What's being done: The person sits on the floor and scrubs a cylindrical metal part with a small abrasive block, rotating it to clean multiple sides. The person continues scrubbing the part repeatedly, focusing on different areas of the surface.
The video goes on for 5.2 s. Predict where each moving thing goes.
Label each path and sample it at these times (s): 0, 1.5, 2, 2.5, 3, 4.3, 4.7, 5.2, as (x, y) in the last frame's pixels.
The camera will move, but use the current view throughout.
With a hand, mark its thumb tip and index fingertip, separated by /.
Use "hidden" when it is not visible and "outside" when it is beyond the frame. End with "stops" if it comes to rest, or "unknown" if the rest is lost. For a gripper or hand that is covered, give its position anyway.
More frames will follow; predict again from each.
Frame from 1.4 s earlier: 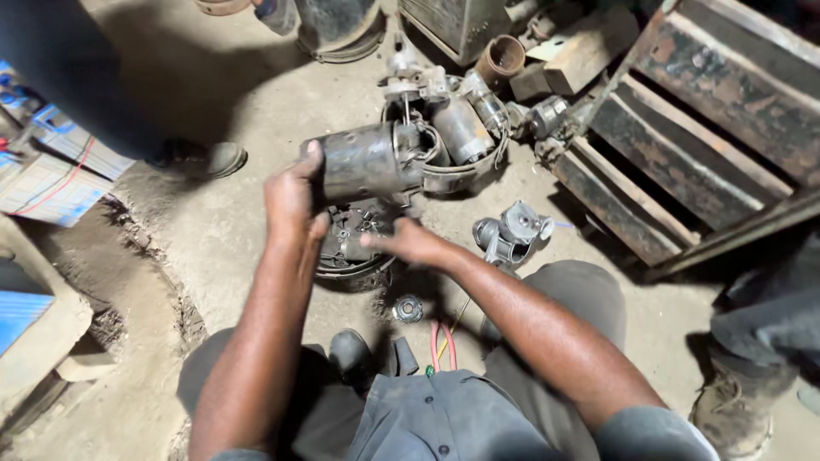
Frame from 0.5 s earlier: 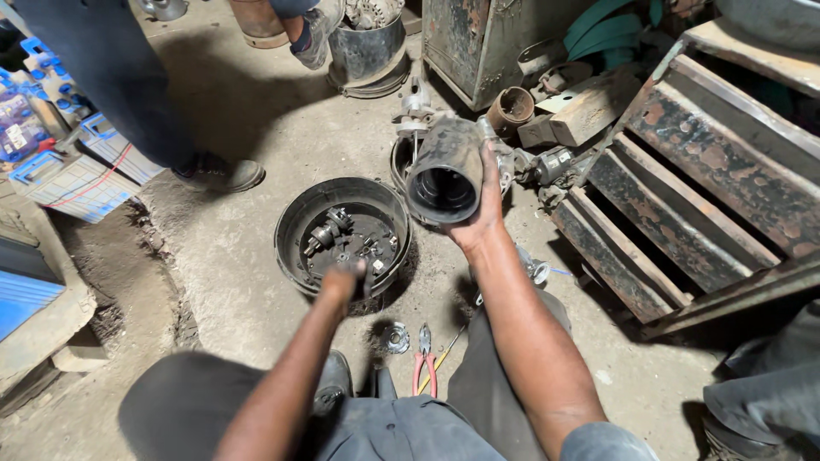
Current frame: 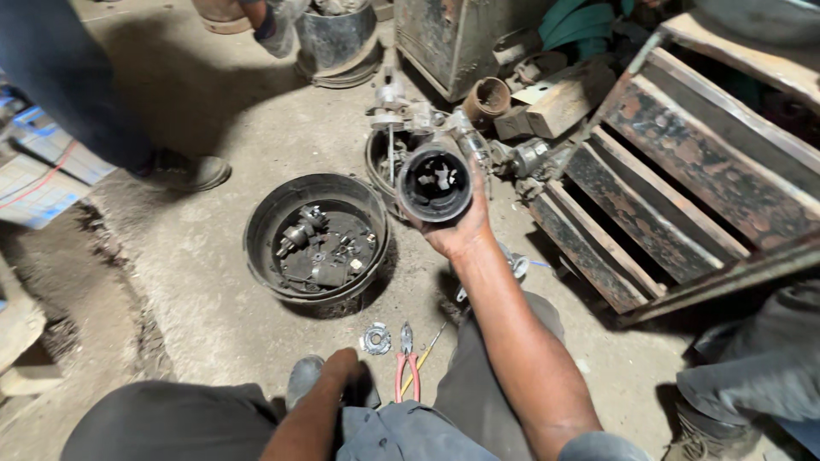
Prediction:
cylindrical metal motor housing: (436, 183) (495, 197) (500, 203) (474, 205) (469, 211) (424, 247) (409, 256) (410, 266)
small worn abrasive disc: (375, 339) (375, 339) (359, 346) (374, 339) (370, 340) (361, 220) (363, 219) (378, 241)
left hand: (364, 364)/(359, 360) (370, 349)/(359, 348) (356, 368)/(345, 345) (379, 345)/(377, 342) (369, 345)/(368, 340) (374, 219)/(362, 194) (381, 225)/(371, 194) (396, 241)/(389, 205)
right hand: (479, 158)/(432, 156) (541, 171)/(495, 161) (541, 185)/(500, 180) (507, 185)/(474, 186) (488, 187)/(470, 188) (456, 227)/(411, 225) (440, 234)/(395, 236) (435, 240)/(399, 247)

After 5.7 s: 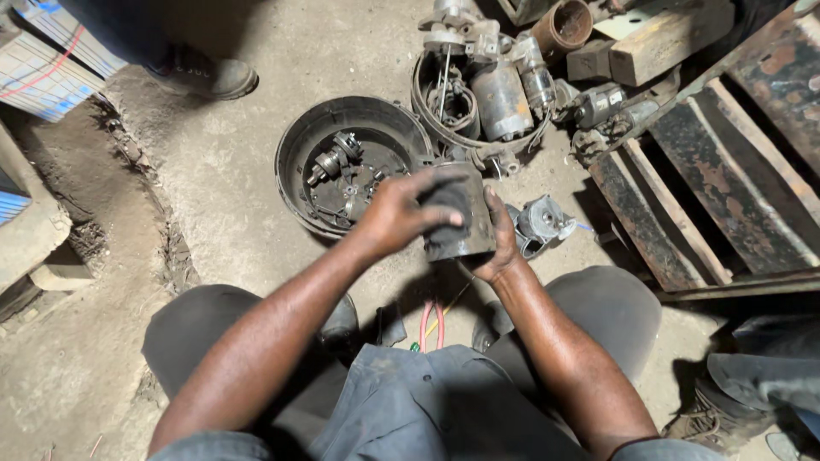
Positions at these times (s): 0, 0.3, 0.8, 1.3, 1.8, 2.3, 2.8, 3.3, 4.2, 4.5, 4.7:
small worn abrasive disc: (445, 209) (441, 207) (444, 211) (421, 183) (437, 245) (434, 224) (444, 262) (451, 238) (460, 211) (449, 246) (454, 210)
left hand: (450, 200)/(449, 154) (452, 202)/(451, 160) (453, 205)/(452, 161) (428, 184)/(418, 159) (413, 253)/(448, 231) (409, 253)/(447, 225) (418, 262)/(464, 223) (426, 249)/(465, 217) (452, 242)/(473, 204) (440, 255)/(468, 226) (442, 236)/(469, 205)
right hand: (491, 183)/(446, 180) (482, 186)/(444, 186) (475, 189)/(441, 187) (474, 188)/(445, 189) (478, 188)/(450, 184) (489, 184)/(451, 180) (503, 179)/(460, 169) (505, 180)/(454, 173) (512, 174)/(458, 164) (499, 171)/(456, 163) (500, 171)/(456, 162)

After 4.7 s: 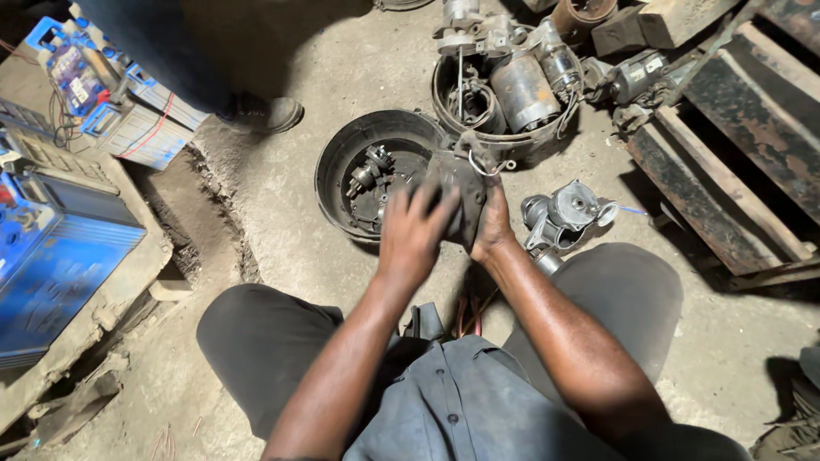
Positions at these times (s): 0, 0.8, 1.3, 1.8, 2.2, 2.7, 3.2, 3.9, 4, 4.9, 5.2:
cylindrical metal motor housing: (459, 197) (449, 201) (453, 201) (448, 192) (442, 191) (447, 200) (450, 210) (448, 201) (448, 203) (465, 208) (514, 153)
small worn abrasive disc: (442, 205) (426, 235) (419, 246) (411, 199) (418, 245) (417, 212) (418, 191) (423, 234) (413, 199) (620, 314) (426, 333)
orange and red patterned cloth: hidden hidden hidden hidden hidden hidden hidden (593, 306) (593, 306) (627, 349) (517, 368)
left hand: (435, 231)/(455, 198) (418, 250)/(435, 220) (414, 246)/(435, 217) (400, 237)/(417, 203) (398, 256)/(428, 224) (406, 239)/(421, 207) (414, 233)/(422, 195) (415, 248)/(436, 218) (411, 238)/(428, 200) (625, 320)/(649, 319) (437, 357)/(469, 342)
right hand: (487, 165)/(448, 162) (486, 166)/(445, 162) (489, 163)/(447, 162) (487, 171)/(444, 163) (483, 172)/(433, 164) (486, 177)/(435, 173) (488, 179)/(431, 177) (512, 197)/(459, 193) (521, 211)/(465, 204) (561, 206)/(496, 194) (594, 149)/(517, 137)

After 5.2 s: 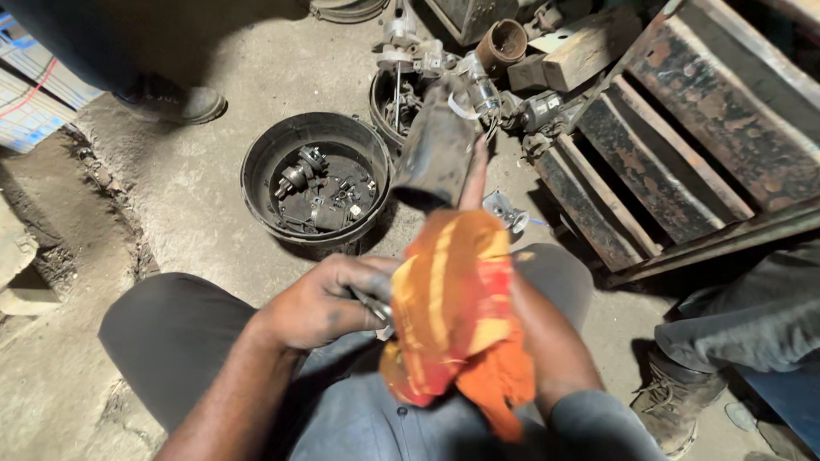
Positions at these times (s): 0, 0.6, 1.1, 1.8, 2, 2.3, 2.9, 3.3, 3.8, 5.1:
cylindrical metal motor housing: (437, 151) (528, 23) (452, 106) (420, 164) (417, 167) (413, 171) (412, 168) (412, 172) (411, 170) (412, 178)
small worn abrasive disc: (373, 305) (411, 297) (435, 293) (394, 222) (396, 228) (390, 234) (395, 243) (390, 245) (386, 227) (392, 189)
orange and red patterned cloth: (455, 314) (526, 327) (480, 340) stops
left hand: (384, 326)/(412, 307) (542, 352)/(552, 346) (433, 301)/(449, 295) (375, 235)/(398, 208) (386, 236)/(397, 213) (380, 239)/(397, 211) (391, 245)/(394, 219) (389, 252)/(391, 221) (378, 246)/(390, 214) (374, 204)/(404, 160)
right hand: (500, 145)/(439, 139) outside (510, 85)/(446, 79) (466, 139)/(418, 130) (467, 140)/(416, 133) (463, 140)/(412, 132) (462, 142)/(411, 131) (461, 141)/(411, 131) (459, 142)/(409, 131) (451, 148)/(397, 140)

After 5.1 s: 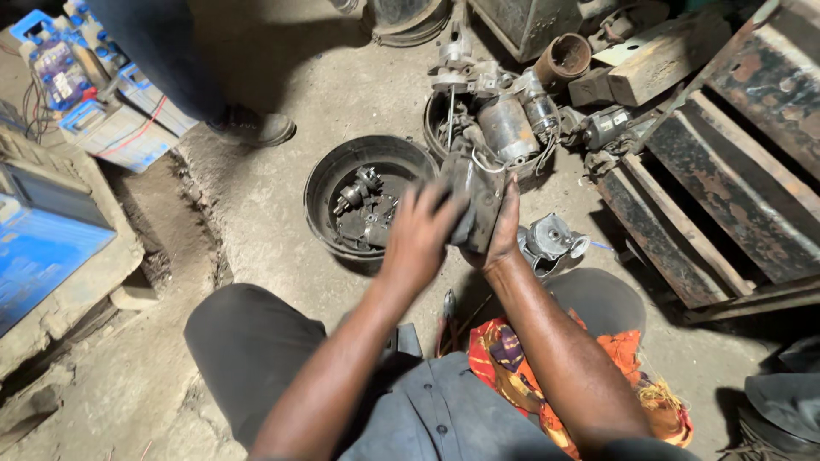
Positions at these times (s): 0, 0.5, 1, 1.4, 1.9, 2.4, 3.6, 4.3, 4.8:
small worn abrasive disc: (454, 215) (456, 251) (465, 196) (461, 189) (454, 237) (460, 247) (455, 241) (455, 236) (451, 246)
left hand: (434, 228)/(469, 189) (443, 244)/(467, 207) (454, 224)/(467, 189) (445, 223)/(460, 186) (440, 241)/(468, 203) (460, 252)/(473, 218) (462, 246)/(477, 217) (457, 232)/(472, 197) (447, 238)/(459, 211)

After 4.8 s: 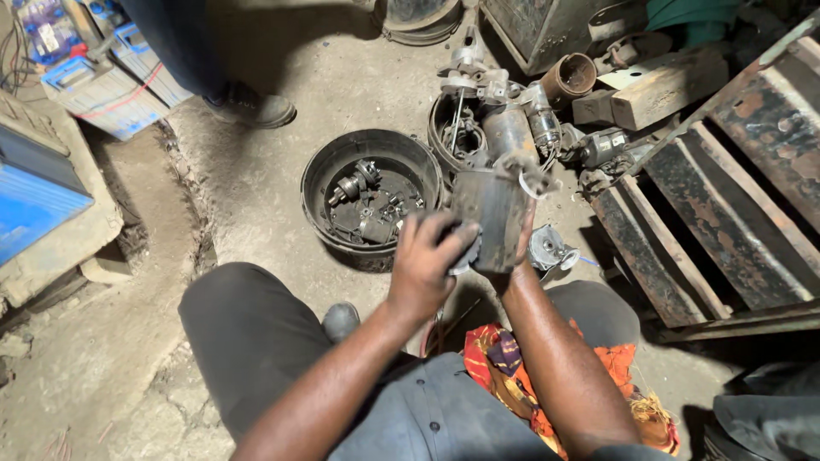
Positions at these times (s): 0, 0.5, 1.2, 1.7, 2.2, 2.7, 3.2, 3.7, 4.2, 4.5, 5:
cylindrical metal motor housing: (489, 218) (499, 207) (494, 206) (495, 206) (487, 209) (486, 209) (479, 209) (483, 208) (479, 209) (472, 214) (472, 212)
small worn abrasive disc: (461, 248) (472, 200) (427, 237) (433, 233) (428, 211) (445, 209) (450, 205) (454, 203) (461, 203) (462, 214) (463, 226)
left hand: (457, 241)/(474, 215) (463, 227)/(485, 192) (438, 231)/(427, 208) (440, 228)/(425, 206) (448, 222)/(440, 189) (455, 225)/(460, 200) (462, 223)/(474, 181) (465, 220)/(481, 168) (475, 216)/(485, 160) (474, 224)/(493, 175) (472, 233)/(493, 178)
right hand: (539, 192)/(486, 174) (539, 191)/(486, 173) (542, 183)/(482, 171) (539, 184)/(488, 170) (531, 185)/(473, 176) (512, 188)/(445, 185) (521, 185)/(452, 181) (528, 185)/(466, 176) (526, 187)/(458, 180) (521, 188)/(459, 182) (520, 192)/(452, 188)

